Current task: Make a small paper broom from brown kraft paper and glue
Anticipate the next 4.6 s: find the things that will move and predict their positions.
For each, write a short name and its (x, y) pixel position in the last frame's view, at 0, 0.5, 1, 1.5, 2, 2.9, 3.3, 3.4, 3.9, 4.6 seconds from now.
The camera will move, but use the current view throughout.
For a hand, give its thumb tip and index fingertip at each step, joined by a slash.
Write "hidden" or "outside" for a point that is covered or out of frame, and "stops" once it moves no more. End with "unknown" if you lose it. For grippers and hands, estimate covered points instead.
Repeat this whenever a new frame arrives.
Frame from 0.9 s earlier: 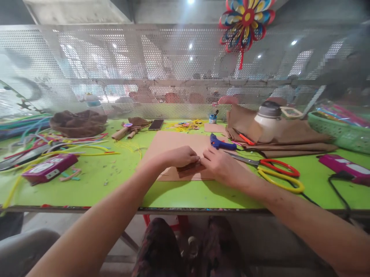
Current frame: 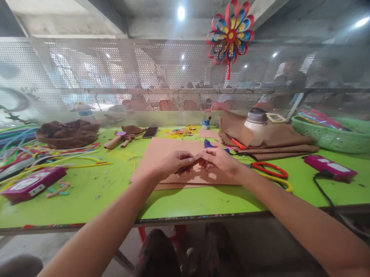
pleated brown kraft paper strip: (192, 162) (193, 163) (194, 165) (194, 165) (201, 162) (202, 165) (195, 168) (191, 157) (178, 148) (161, 134)
scissors with red and yellow handles: (257, 169) (257, 169) (257, 169) (257, 169) (257, 169) (257, 169) (257, 169) (257, 169) (249, 169) (226, 158)
left hand: (198, 160)/(193, 168) (201, 162)/(197, 167) (202, 164)/(196, 173) (198, 166)/(190, 175) (205, 165)/(202, 172) (203, 168)/(201, 173) (199, 163)/(199, 165) (195, 157)/(196, 157) (180, 144)/(178, 143) (162, 134)/(160, 135)
right hand: (199, 155)/(198, 159) (200, 158)/(201, 161) (201, 158)/(200, 156) (205, 152)/(205, 151) (204, 152)/(204, 150) (202, 149)/(202, 150) (195, 147)/(194, 150) (206, 140)/(206, 145) (269, 178)/(244, 166) (226, 166)/(217, 154)

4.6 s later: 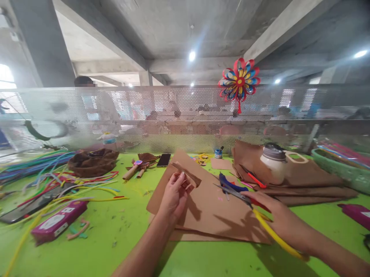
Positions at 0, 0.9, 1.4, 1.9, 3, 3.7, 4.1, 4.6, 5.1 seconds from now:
pleated brown kraft paper strip: (185, 174) (183, 172) (183, 171) (184, 172) (187, 176) (189, 177) (191, 179) (191, 180) (195, 183)
scissors with red and yellow handles: (253, 205) (226, 198) (226, 199) (225, 199) (222, 201) (220, 202) stops
left hand: (186, 175)/(183, 174) (185, 173)/(182, 168) (185, 173)/(182, 168) (185, 174)/(183, 169) (188, 176)/(182, 171) (189, 177)/(185, 171) (194, 178)/(191, 169) (194, 178)/(191, 169) (197, 183)/(195, 172)
right hand: (254, 216)/(241, 197) (222, 210)/(217, 194) (222, 210)/(218, 194) (222, 211)/(218, 194) (219, 212)/(215, 193) (216, 212)/(213, 194) (215, 212)/(213, 195) (213, 212)/(212, 195) (212, 210)/(213, 194)

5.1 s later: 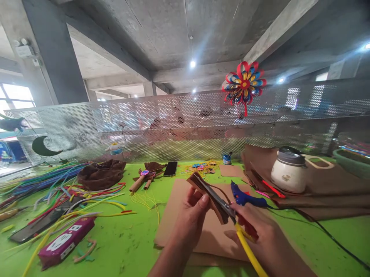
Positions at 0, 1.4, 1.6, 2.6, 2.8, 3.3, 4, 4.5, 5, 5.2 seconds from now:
pleated brown kraft paper strip: (207, 197) (210, 199) (210, 199) (212, 201) (212, 201) (208, 198) (217, 207) (227, 228) (227, 214) (225, 219)
scissors with red and yellow handles: (235, 219) (235, 219) (235, 220) (236, 220) (237, 219) (257, 207) (290, 219) (302, 219) stops
left hand: (209, 197)/(206, 184) (213, 199)/(212, 189) (214, 199)/(213, 189) (215, 201)/(213, 190) (215, 201)/(215, 190) (208, 196)/(209, 187) (215, 204)/(218, 200) (232, 224)/(230, 220) (230, 219)/(234, 224) (226, 218)/(232, 224)
right hand: (229, 228)/(227, 208) (228, 230)/(228, 210) (229, 231)/(229, 209) (229, 229)/(228, 211) (232, 228)/(230, 209) (257, 217)/(252, 201) (261, 201)/(251, 194) (229, 209)/(225, 201) (233, 216)/(225, 200) (240, 223)/(225, 201)

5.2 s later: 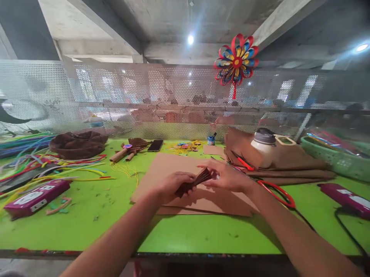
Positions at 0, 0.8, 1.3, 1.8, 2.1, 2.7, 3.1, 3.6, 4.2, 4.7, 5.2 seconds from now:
pleated brown kraft paper strip: (194, 182) (199, 178) (200, 180) (197, 177) (195, 161) (177, 177) (177, 178) (177, 177) (178, 172) (160, 157) (162, 161)
thin yellow string: hidden hidden hidden hidden hidden (186, 146) (183, 149) (193, 138) (183, 207) (208, 167) (210, 164)
left hand: (194, 182)/(199, 186) (198, 183)/(199, 186) (194, 183)/(194, 191) (192, 177)/(193, 175) (186, 162)/(190, 165) (178, 168)/(181, 168) (178, 168)/(181, 169) (178, 168)/(182, 169) (183, 166)/(187, 167) (166, 154)/(168, 155) (170, 158)/(168, 159)
right hand: (206, 185)/(196, 169) (204, 181)/(198, 181) (208, 179)/(210, 185) (205, 178)/(206, 184) (198, 166)/(198, 171) (186, 146)/(188, 145) (183, 149)/(185, 147) (192, 137)/(195, 142) (188, 205)/(190, 212) (211, 166)/(211, 171) (221, 165)/(218, 171)

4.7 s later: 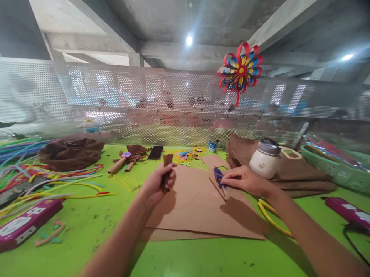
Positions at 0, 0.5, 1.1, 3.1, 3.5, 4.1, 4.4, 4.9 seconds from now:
pleated brown kraft paper strip: (167, 172) (168, 175) (193, 192) (187, 186) (182, 181) (181, 181) (182, 184) (183, 184)
thin yellow string: (219, 183) (223, 183) (197, 203) (187, 202) (184, 203) (183, 200) (184, 208) (185, 193)
left hand: (174, 169)/(176, 169) (177, 172)/(174, 172) (203, 188)/(202, 189) (189, 177)/(192, 181) (183, 173)/(187, 174) (182, 173)/(187, 174) (182, 173)/(187, 175) (185, 174)/(188, 178)
right hand: (223, 184)/(222, 188) (236, 185)/(231, 190) (204, 201)/(207, 209) (194, 200)/(193, 206) (187, 199)/(187, 207) (186, 196)/(186, 202) (190, 206)/(187, 212) (191, 185)/(191, 194)

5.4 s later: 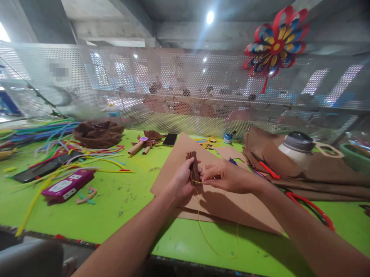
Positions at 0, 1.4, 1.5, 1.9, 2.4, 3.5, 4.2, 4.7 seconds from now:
pleated brown kraft paper strip: (194, 169) (192, 170) (192, 170) (191, 169) (196, 170) (203, 181) (210, 182) (203, 171)
thin yellow string: (198, 183) (198, 181) (198, 181) (197, 186) (198, 181) (203, 176) (214, 167) (207, 164)
left hand: (194, 160)/(199, 162) (192, 160)/(196, 161) (192, 160)/(196, 161) (189, 159)/(193, 161) (196, 161)/(201, 163) (198, 157)/(212, 176) (216, 168)/(220, 181) (214, 168)/(208, 173)
right hand: (206, 182)/(206, 190) (209, 178)/(210, 186) (210, 178)/(210, 185) (211, 186)/(211, 195) (207, 179)/(208, 186) (207, 168)/(209, 172) (217, 161)/(220, 163) (214, 165)/(216, 170)

